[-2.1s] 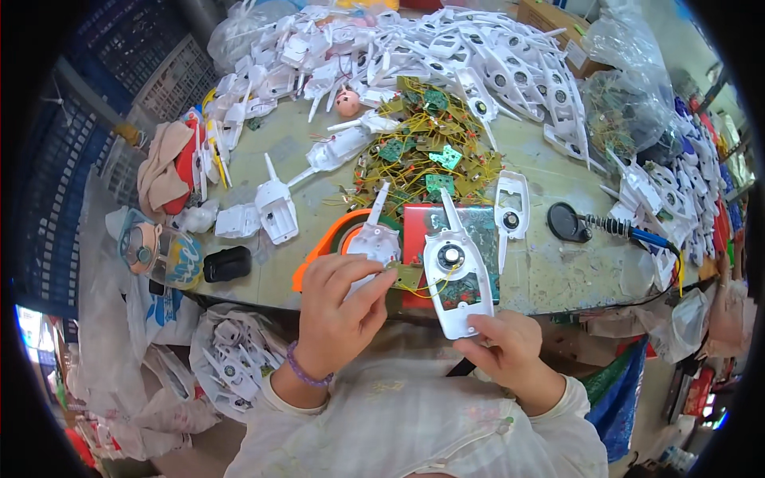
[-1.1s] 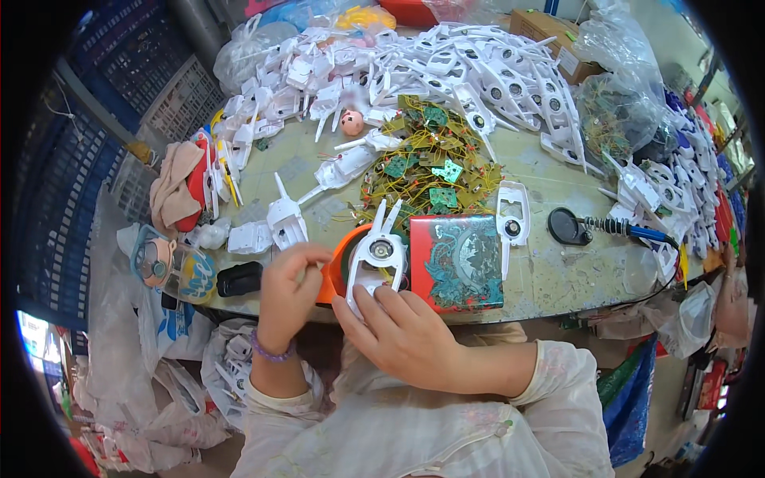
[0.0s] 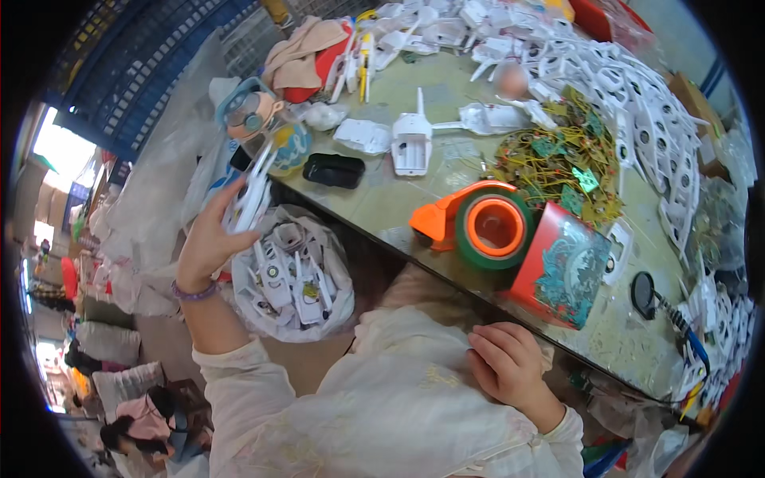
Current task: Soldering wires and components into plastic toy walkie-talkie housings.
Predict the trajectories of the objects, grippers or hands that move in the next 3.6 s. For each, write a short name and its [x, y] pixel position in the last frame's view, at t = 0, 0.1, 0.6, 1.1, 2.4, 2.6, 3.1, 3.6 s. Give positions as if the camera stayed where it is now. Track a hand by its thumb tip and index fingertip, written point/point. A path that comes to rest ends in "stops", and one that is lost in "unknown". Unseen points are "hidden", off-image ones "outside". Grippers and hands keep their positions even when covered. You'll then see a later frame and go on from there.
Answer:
white front housing with speaker: [251, 194] [238, 239] hidden hidden hidden hidden hidden hidden
white back housing with wires: [243, 198] [233, 242] hidden hidden hidden hidden hidden hidden
white front housing with speaker: hidden hidden hidden hidden hidden hidden [691, 168] [626, 287]
left hand: [257, 238]/[246, 186] [242, 266]/[233, 228] [250, 281]/[243, 267] [352, 128]/[352, 102] [465, 141]/[469, 138] [475, 160]/[471, 125] [496, 194]/[501, 148] [494, 164]/[505, 138]
right hand: [470, 355]/[472, 339] [466, 354]/[466, 338] [461, 354]/[459, 338] [559, 342]/[565, 339] [677, 216]/[678, 217] [682, 219]/[685, 219] [702, 176]/[706, 178] [691, 252]/[687, 225]

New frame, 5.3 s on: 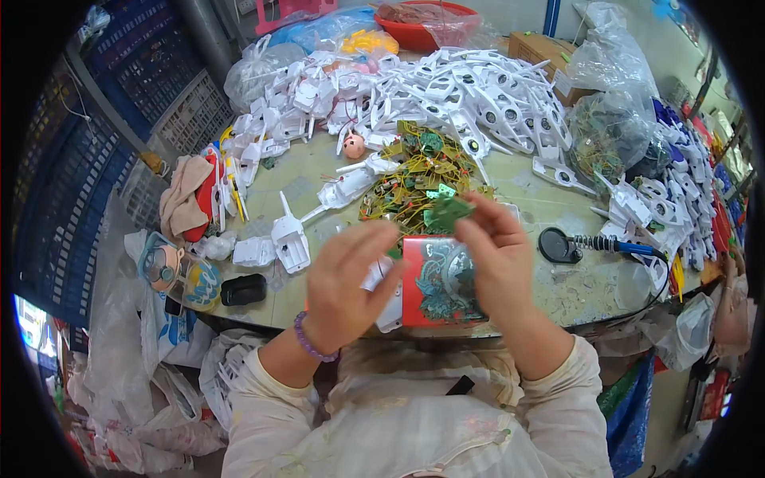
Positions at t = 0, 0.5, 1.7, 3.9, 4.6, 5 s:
white back housing with wires: [386, 299] [384, 294] [381, 293] [385, 276] stops
green circuit board with yellow wires: [447, 214] [436, 268] [431, 306] [443, 274] stops
blue and black soldering iron: [619, 245] [619, 245] [619, 245] [678, 284] [519, 350] [509, 347]
left hand: [396, 262]/[393, 238] [384, 267]/[371, 245] [392, 286]/[391, 276] [419, 301]/[421, 294] [416, 308]/[416, 302] [417, 310]/[417, 304]
right hand: [460, 226]/[462, 198] [449, 263]/[442, 247] [417, 271]/[408, 256] [688, 299]/[698, 288] [562, 392]/[554, 366] [541, 399]/[543, 367]

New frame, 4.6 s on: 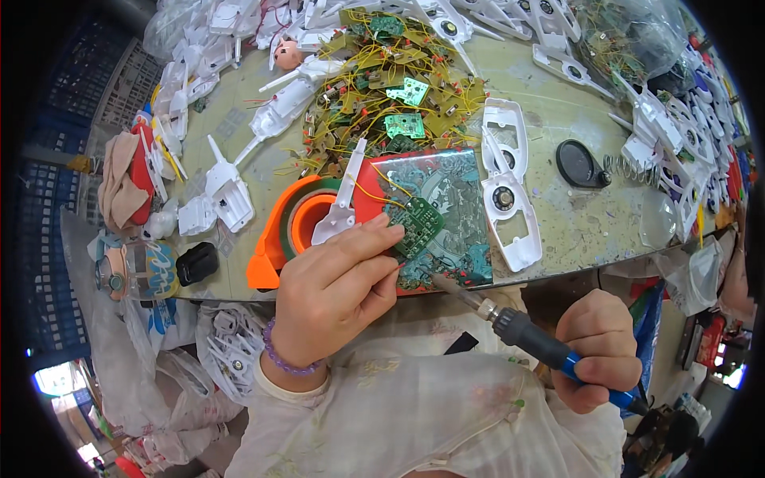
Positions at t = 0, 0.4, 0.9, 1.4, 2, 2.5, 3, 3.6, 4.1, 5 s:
green circuit board with yellow wires: [415, 226] [417, 224] [417, 224] [416, 224] [416, 225] [416, 225] [416, 225] [413, 226] [412, 238] [409, 244]
blue and black soldering iron: [537, 343] [522, 340] [520, 340] [514, 342] [513, 341] [513, 341] [525, 342] [539, 329] [446, 196] [437, 205]
right hand: [586, 410]/[582, 366] [559, 418]/[568, 370] [545, 421]/[567, 373] [534, 422]/[558, 376] [534, 423]/[558, 378] [533, 422]/[554, 378] [545, 419]/[563, 374] [582, 399]/[585, 356] [440, 269]/[444, 239] [439, 272]/[439, 245]

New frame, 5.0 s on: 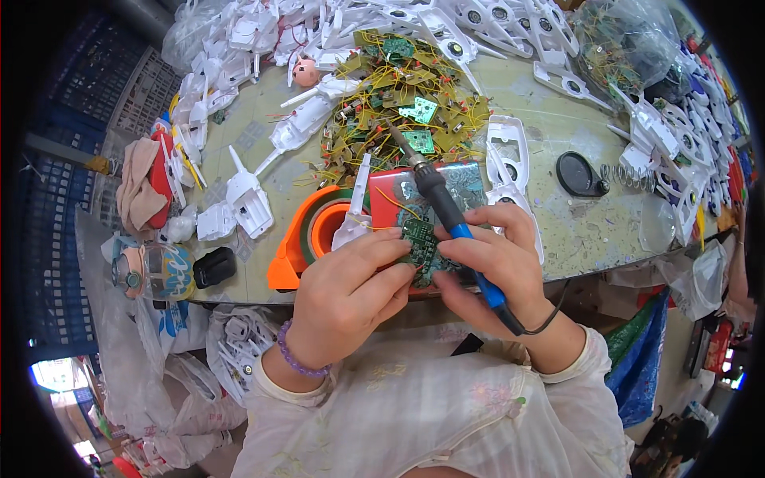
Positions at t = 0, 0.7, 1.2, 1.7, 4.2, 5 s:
blue and black soldering iron: [443, 206] [547, 303] [538, 303] [538, 299] [538, 313] [708, 237]
right hand: [447, 274]/[446, 247] [620, 325]/[589, 313] [609, 330]/[574, 306] [608, 319]/[574, 303] [606, 346]/[578, 319] [735, 255]/[722, 243]

